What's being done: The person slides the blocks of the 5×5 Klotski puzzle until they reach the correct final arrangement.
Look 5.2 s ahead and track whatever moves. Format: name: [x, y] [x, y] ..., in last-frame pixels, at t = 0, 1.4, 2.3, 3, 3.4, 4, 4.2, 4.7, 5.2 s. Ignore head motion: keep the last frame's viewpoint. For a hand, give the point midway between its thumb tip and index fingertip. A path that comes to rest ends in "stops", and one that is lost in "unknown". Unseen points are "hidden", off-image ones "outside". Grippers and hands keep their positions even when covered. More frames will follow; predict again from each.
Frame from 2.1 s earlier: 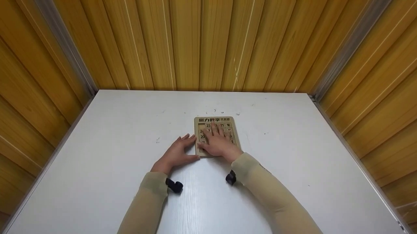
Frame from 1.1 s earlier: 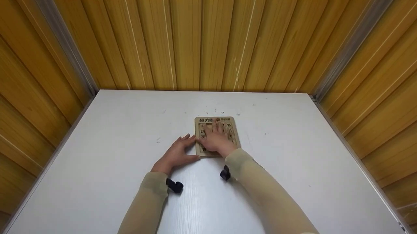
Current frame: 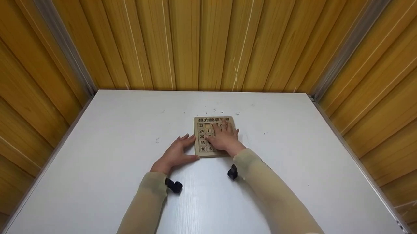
right hand: [214, 131] [210, 133] [220, 131] [215, 132] [220, 135] [222, 134] [221, 133] [224, 141] [225, 143]

